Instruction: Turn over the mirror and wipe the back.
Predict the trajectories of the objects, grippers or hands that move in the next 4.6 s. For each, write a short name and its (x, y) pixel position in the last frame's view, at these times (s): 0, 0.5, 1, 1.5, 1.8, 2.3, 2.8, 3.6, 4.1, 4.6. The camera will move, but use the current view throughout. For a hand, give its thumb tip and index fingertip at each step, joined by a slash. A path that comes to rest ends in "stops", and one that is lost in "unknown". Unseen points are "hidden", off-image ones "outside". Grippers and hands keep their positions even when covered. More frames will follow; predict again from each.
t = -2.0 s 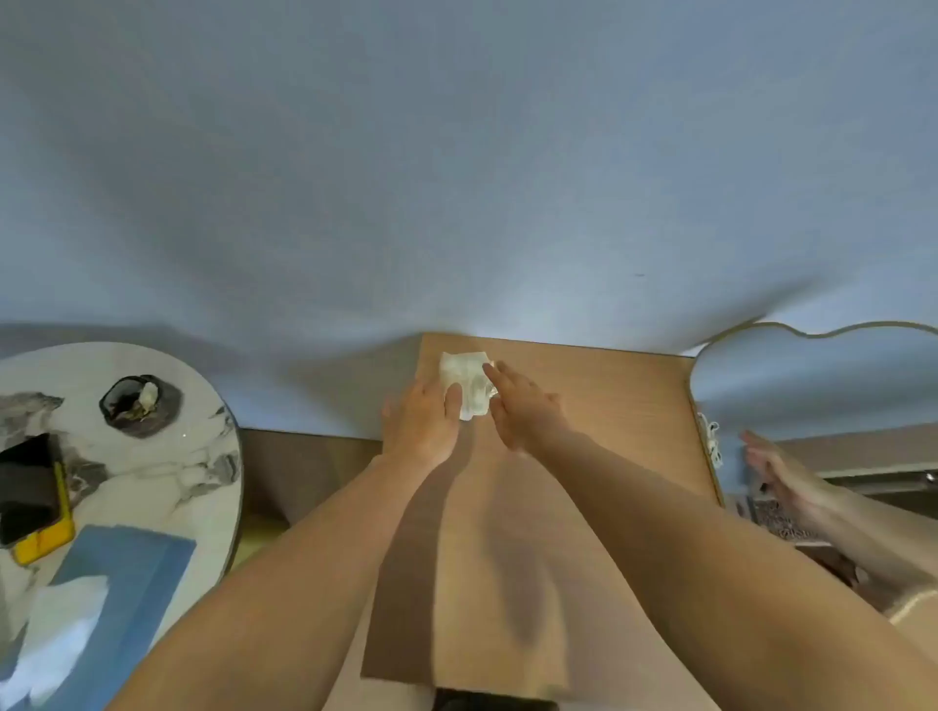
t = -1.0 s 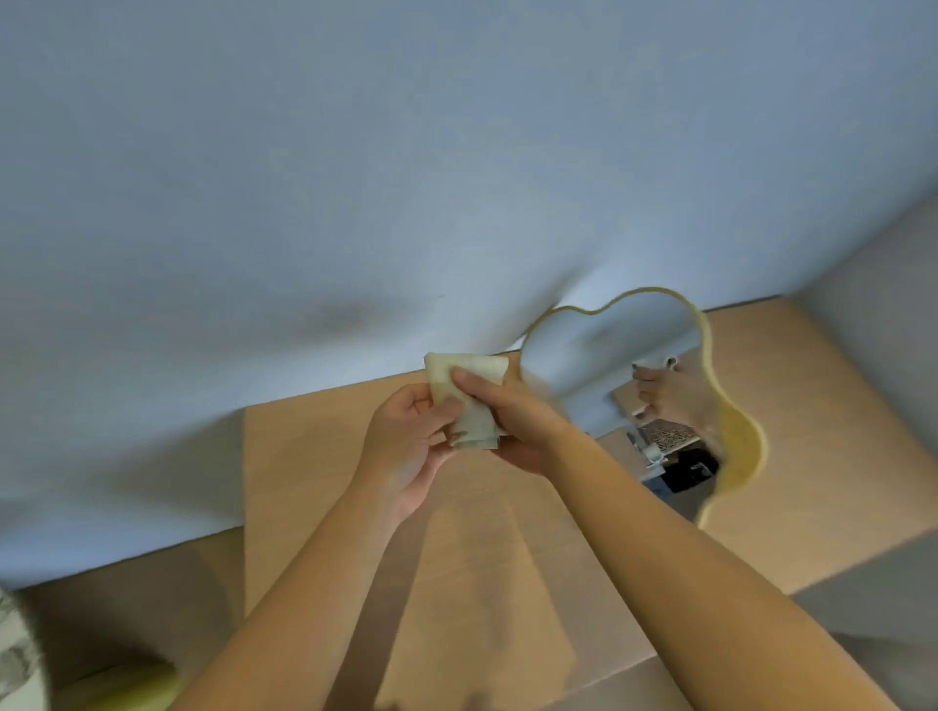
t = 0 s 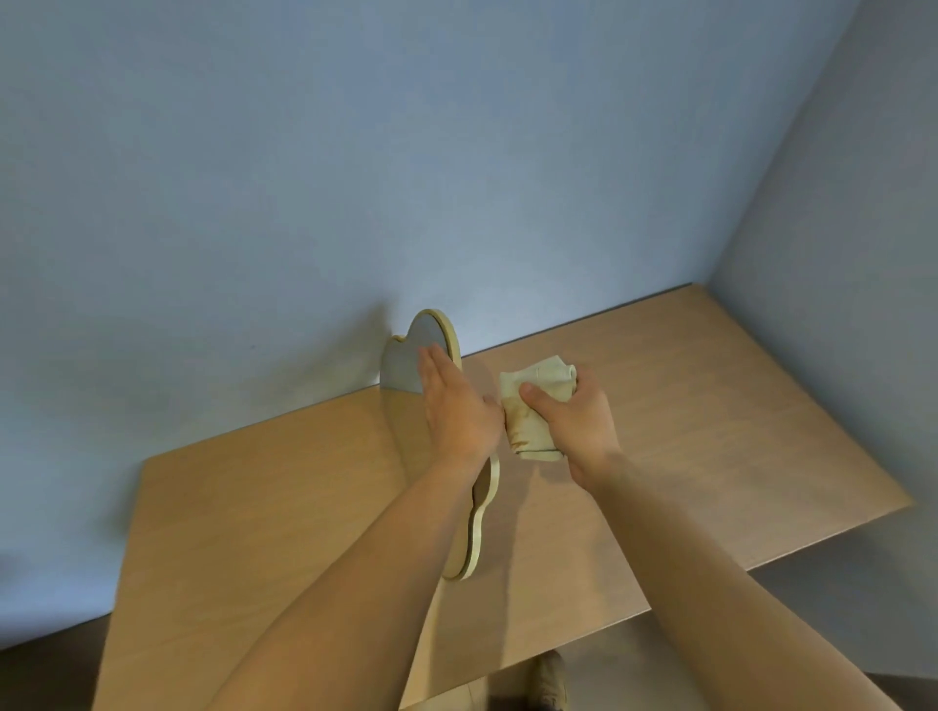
folded off-white cloth: (536, 408) (485, 429) (276, 529) (272, 533) (356, 538) (277, 547) (431, 528) (332, 490) (212, 472) (269, 409)
cloud-shaped wooden mirror: (437, 440) (406, 452) (329, 482) (331, 493) (328, 491) (330, 494) (330, 493) (329, 501) (335, 497) (343, 516)
left hand: (479, 400)/(428, 348) (417, 410)/(401, 355) (271, 496)/(264, 450) (254, 524)/(250, 480) (254, 528)/(247, 480) (253, 529)/(245, 482) (253, 525)/(246, 484) (186, 514)/(241, 491) (227, 519)/(241, 489) (248, 547)/(252, 493)
right hand: (526, 387)/(543, 378) (476, 408)/(494, 399) (268, 517)/(290, 489) (254, 556)/(279, 517) (356, 544)/(364, 513) (275, 568)/(278, 532) (431, 536)/(436, 509) (336, 503)/(335, 473) (220, 482)/(219, 451) (279, 408)/(276, 392)

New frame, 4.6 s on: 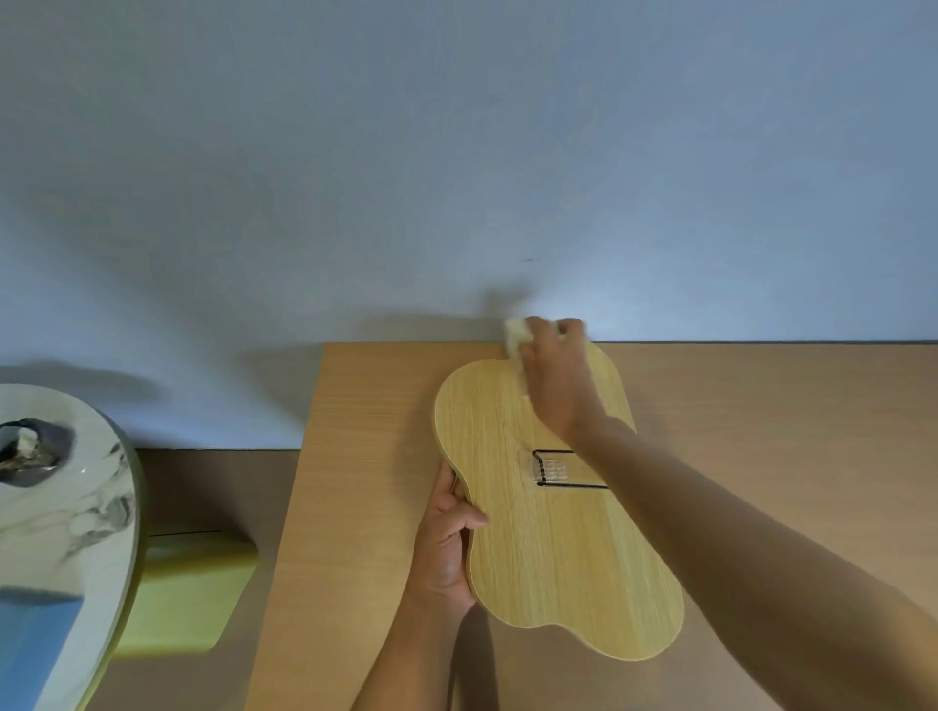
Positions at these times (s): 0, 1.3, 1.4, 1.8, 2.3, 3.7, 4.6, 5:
folded off-white cloth: (520, 346) (628, 362) (592, 361) (560, 380) (485, 401) (616, 440) (561, 464) (662, 467)
left hand: (491, 520)/(490, 448) (489, 527)/(474, 449) (489, 529)/(474, 450) (488, 526)/(472, 450) (488, 526)/(475, 447) (492, 526)/(483, 448) (500, 523)/(484, 444) (515, 521)/(498, 433)
right hand: (535, 349)/(530, 326) (639, 365)/(637, 351) (605, 360)/(604, 344) (565, 381)/(560, 366) (497, 397)/(488, 375) (626, 440)/(628, 410) (576, 462)/(570, 431) (676, 461)/(673, 445)

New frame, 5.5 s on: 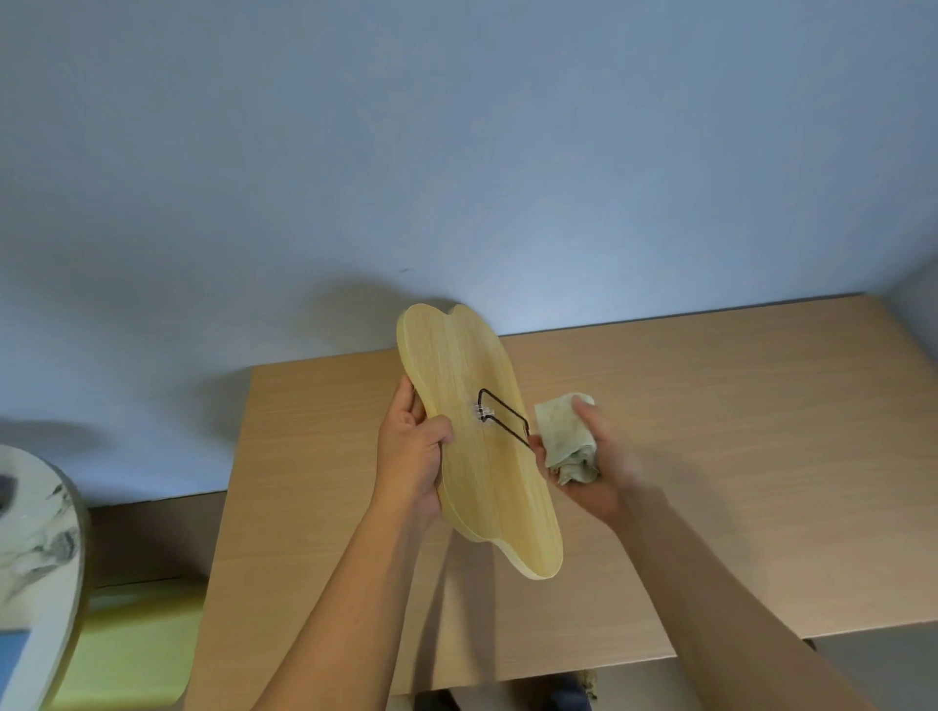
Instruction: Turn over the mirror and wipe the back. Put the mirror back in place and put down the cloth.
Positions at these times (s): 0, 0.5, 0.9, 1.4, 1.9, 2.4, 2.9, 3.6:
folded off-white cloth: (566, 435) (555, 406) (591, 393) (636, 387) (651, 385) (682, 301) (361, 336) (269, 397)
cloud-shaped wooden mirror: (478, 435) (506, 423) (524, 423) (567, 421) (571, 419) (587, 405) stops
left hand: (453, 446)/(437, 362) (532, 411)/(515, 322) (587, 394)/(567, 314) (664, 383)/(618, 310) (675, 383)/(631, 308) (692, 265)/(681, 282) (345, 335)/(360, 326) (259, 396)/(259, 398)
right hand: (561, 404)/(545, 416) (542, 433)/(544, 386) (583, 423)/(579, 374) (623, 398)/(613, 372) (638, 407)/(634, 371) (714, 226)/(662, 265) (381, 321)/(376, 301) (282, 383)/(275, 376)

